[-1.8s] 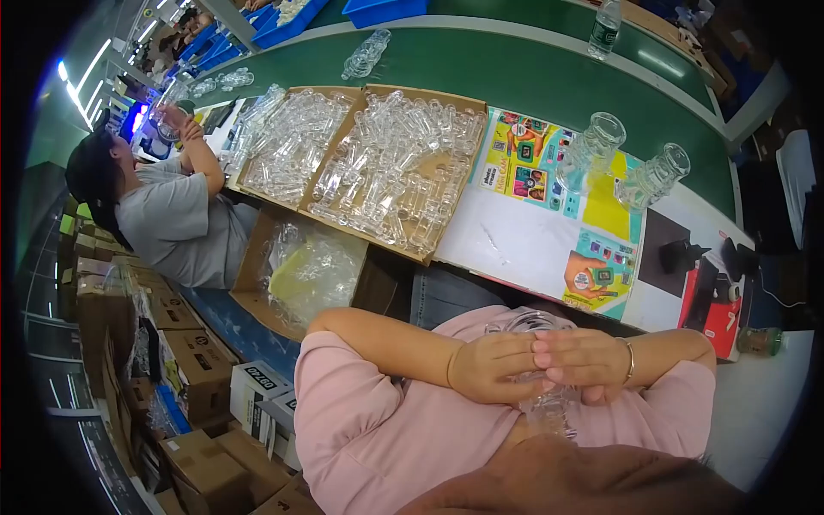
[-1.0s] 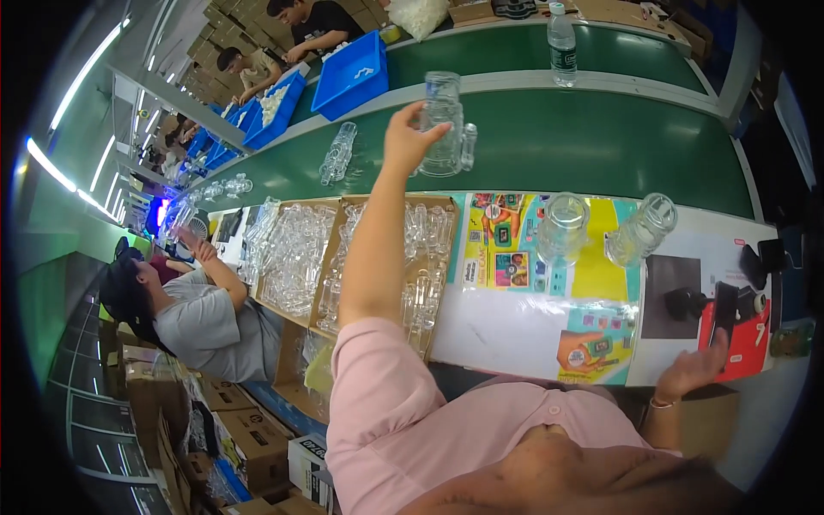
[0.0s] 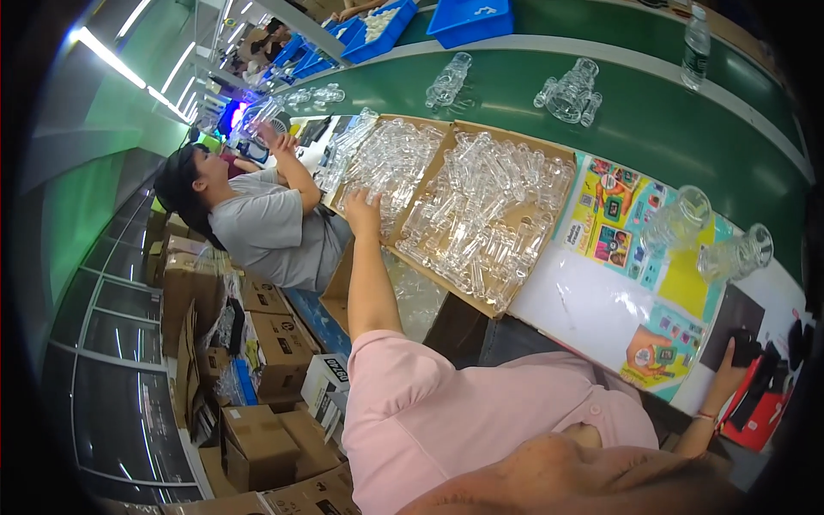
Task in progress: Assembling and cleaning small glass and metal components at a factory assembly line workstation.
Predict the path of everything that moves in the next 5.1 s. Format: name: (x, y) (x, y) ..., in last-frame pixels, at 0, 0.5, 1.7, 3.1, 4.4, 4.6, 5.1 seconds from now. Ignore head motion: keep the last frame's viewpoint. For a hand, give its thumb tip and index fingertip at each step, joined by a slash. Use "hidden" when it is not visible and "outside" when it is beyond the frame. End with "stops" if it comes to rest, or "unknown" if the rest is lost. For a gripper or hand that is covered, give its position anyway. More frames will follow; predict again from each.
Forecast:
black glue bottle: (744, 346) (739, 378) outside outside (633, 512) (630, 511) (676, 496)
clear plastic arm piece: hidden (521, 246) (634, 369) (628, 376) (601, 389) (610, 397) (608, 381)
left hand: (379, 196)/(366, 188) (505, 247)/(498, 221) (601, 395)/(603, 364) (597, 392)/(608, 378) (590, 409)/(598, 372) (592, 402)/(594, 371) (594, 391)/(595, 372)
right hand: (732, 341)/(739, 333) (722, 375)/(749, 362) (696, 462)/(723, 392) (671, 451)/(696, 417) (626, 482)/(629, 495) (622, 479)/(626, 493) (665, 464)/(686, 420)

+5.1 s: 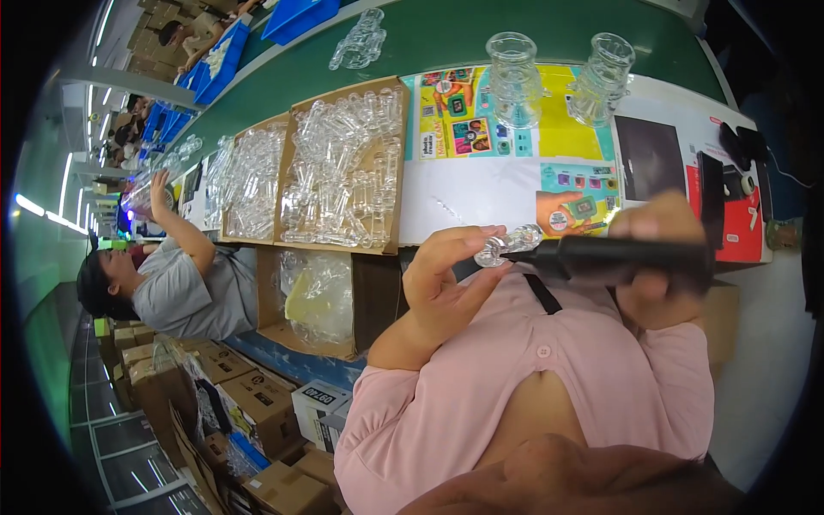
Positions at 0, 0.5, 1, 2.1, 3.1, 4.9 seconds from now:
black glue bottle: (621, 261) (603, 157) (610, 159) (624, 168) (629, 172) (633, 258)
clear plastic arm piece: (509, 245) (450, 138) (520, 188) stops
clear plastic arm piece: hidden hidden (344, 209) (524, 200) (534, 216) (539, 220)
left hand: (506, 266)/(481, 240) (464, 150)/(447, 124) (350, 216)/(334, 206) (515, 216)/(513, 203) (521, 230)/(520, 221) (523, 266)/(486, 235)
right hand: (634, 294)/(623, 230) (621, 137)/(605, 138) (626, 144)/(612, 141) (644, 150)/(628, 149) (649, 155)/(635, 149) (637, 279)/(642, 223)

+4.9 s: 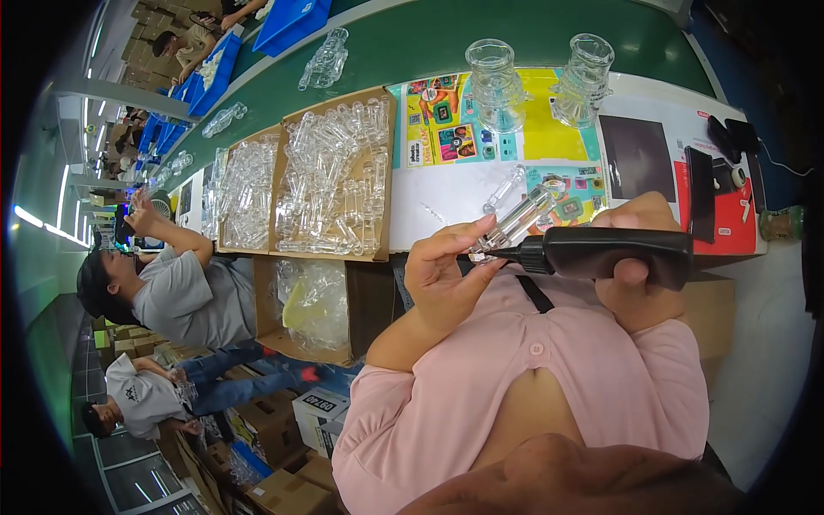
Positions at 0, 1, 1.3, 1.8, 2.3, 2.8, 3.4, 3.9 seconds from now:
black glue bottle: (608, 254) (583, 301) (573, 325) (595, 288) (601, 274) (586, 296) (560, 321) (563, 309)
clear plastic arm piece: (516, 221) (503, 211) (505, 219) (490, 251) (527, 262) (504, 249) (502, 231) (494, 223)
left hand: (503, 267)/(464, 239) (490, 252)/(470, 243) (494, 256)/(475, 241) (486, 270)/(469, 234) (507, 274)/(495, 231) (502, 266)/(483, 231) (492, 262)/(468, 241) (488, 255)/(465, 237)
right hand: (613, 275)/(615, 219) (578, 303)/(587, 279) (573, 329)/(582, 315) (599, 340)/(620, 278) (633, 313)/(647, 264) (609, 343)/(622, 296) (565, 329)/(575, 322) (567, 317)/(575, 306)

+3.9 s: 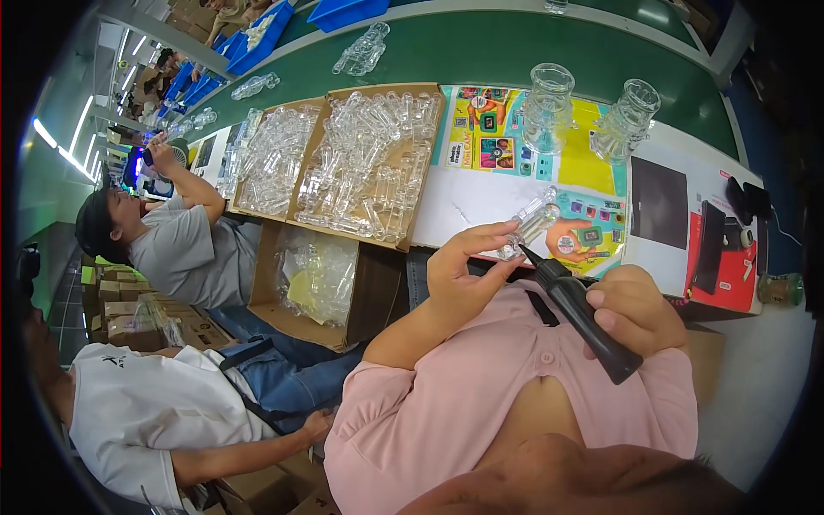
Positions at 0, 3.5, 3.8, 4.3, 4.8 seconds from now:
black glue bottle: (586, 319) (679, 177) (679, 181) (673, 185) (663, 191)
clear plastic arm piece: (529, 232) (459, 226) stops
left hand: (516, 261)/(501, 239) (455, 213)/(462, 199) stops
right hand: (586, 328)/(600, 316) (671, 172)/(695, 175) (675, 176)/(692, 174) unknown

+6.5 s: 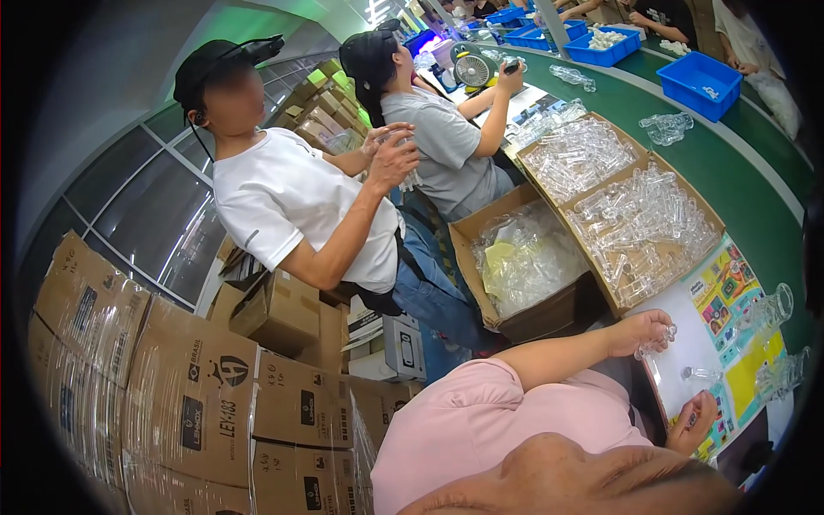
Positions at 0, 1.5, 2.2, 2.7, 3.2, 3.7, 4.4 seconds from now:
clear plastic arm piece: (657, 341) (583, 315) (591, 324) (596, 331) (600, 337) (608, 342) (613, 346)
left hand: (662, 328)/(669, 323) (593, 307)/(582, 304) (601, 309)/(593, 312) (607, 316)/(604, 317) (613, 321)/(611, 324) (619, 325)/(618, 329) (624, 331)/(622, 333)

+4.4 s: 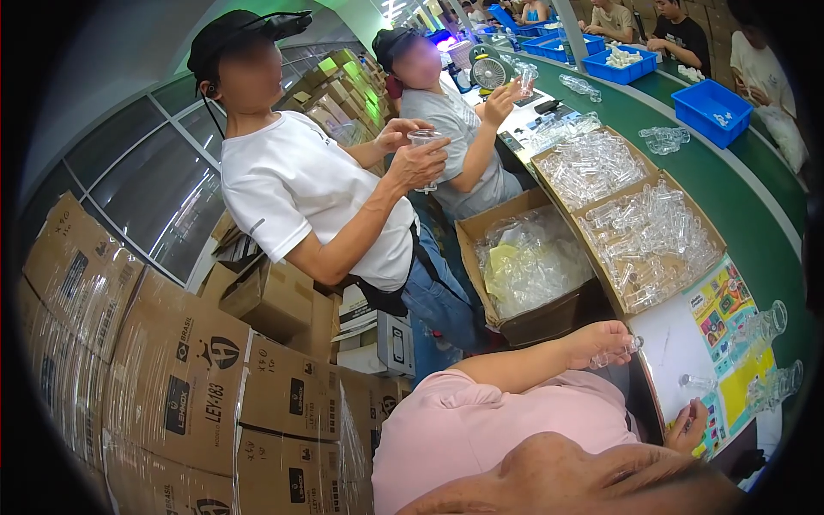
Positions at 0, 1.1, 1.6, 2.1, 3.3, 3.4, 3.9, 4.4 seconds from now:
clear plastic arm piece: (617, 351) (552, 194) (592, 278) (615, 321) (703, 458) (705, 458) (698, 447) (694, 450)
clear hollow bear body: (757, 330) (757, 330) (757, 330) (757, 330) (752, 327) (744, 334) (720, 396) (712, 402)
left hand: (629, 337)/(626, 339) (544, 168)/(550, 165) (600, 259)/(605, 255) (624, 305)/(629, 305) (733, 345)/(745, 315) (724, 350)/(737, 327) (687, 423)/(715, 368) (680, 428)/(709, 379)
right hand: (690, 411)/(696, 402) (686, 415)/(694, 405) (686, 414)/(692, 404) (681, 416)/(688, 408) (718, 465)/(726, 450) (718, 466)/(729, 445) (702, 452)/(720, 435) (685, 455)/(711, 440)

